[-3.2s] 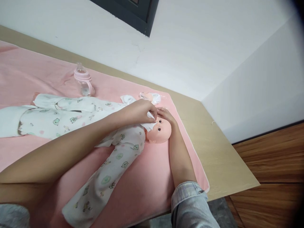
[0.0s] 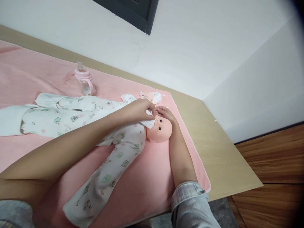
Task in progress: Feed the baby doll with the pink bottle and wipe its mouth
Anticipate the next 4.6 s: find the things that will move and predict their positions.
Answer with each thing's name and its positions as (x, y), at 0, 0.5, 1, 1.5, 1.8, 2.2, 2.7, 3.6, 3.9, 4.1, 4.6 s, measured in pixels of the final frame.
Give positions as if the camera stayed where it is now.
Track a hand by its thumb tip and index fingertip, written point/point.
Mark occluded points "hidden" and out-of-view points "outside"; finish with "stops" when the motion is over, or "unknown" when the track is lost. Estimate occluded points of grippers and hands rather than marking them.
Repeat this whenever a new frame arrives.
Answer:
white folded wipe: (149, 121) (144, 113) (141, 102) (141, 103) (142, 101) (158, 102) (150, 92) (150, 95) stops
pink baby bottle: (84, 80) (84, 80) (84, 80) (84, 80) (84, 80) (84, 80) (84, 80) (84, 80) (82, 81) (83, 80) (95, 67)
clear bottle cap: (80, 66) (80, 66) (80, 66) (80, 66) (80, 66) (80, 66) (80, 66) (80, 66) (81, 68) (81, 68) (92, 51)
left hand: (151, 118)/(154, 119) (149, 109)/(150, 110) (140, 99)/(144, 96) (140, 99)/(145, 95) (140, 98)/(145, 92) (129, 82)/(132, 81) (102, 59)/(104, 62) (82, 78)/(66, 54) (87, 86)/(84, 74) (91, 84)/(84, 74) (102, 72)/(97, 59)
right hand: (156, 109)/(156, 108) (157, 107)/(157, 106) (152, 103)/(148, 104) (150, 103)/(145, 103) (149, 99)/(144, 99) (162, 101)/(162, 100) (154, 95)/(153, 89) unknown

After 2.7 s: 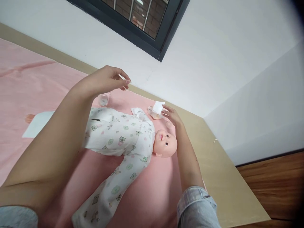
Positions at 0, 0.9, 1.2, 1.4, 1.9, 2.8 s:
pink baby bottle: (104, 99) (104, 99) (105, 95) (107, 95) (122, 87) (160, 110)
clear bottle cap: (106, 83) (106, 83) (106, 84) (106, 84) (120, 74) (171, 104)
left hand: (129, 83)/(129, 84) (105, 92)/(97, 73) (107, 99)/(106, 88) (111, 98)/(106, 89) (124, 90)/(121, 79) (159, 116)/(165, 95)

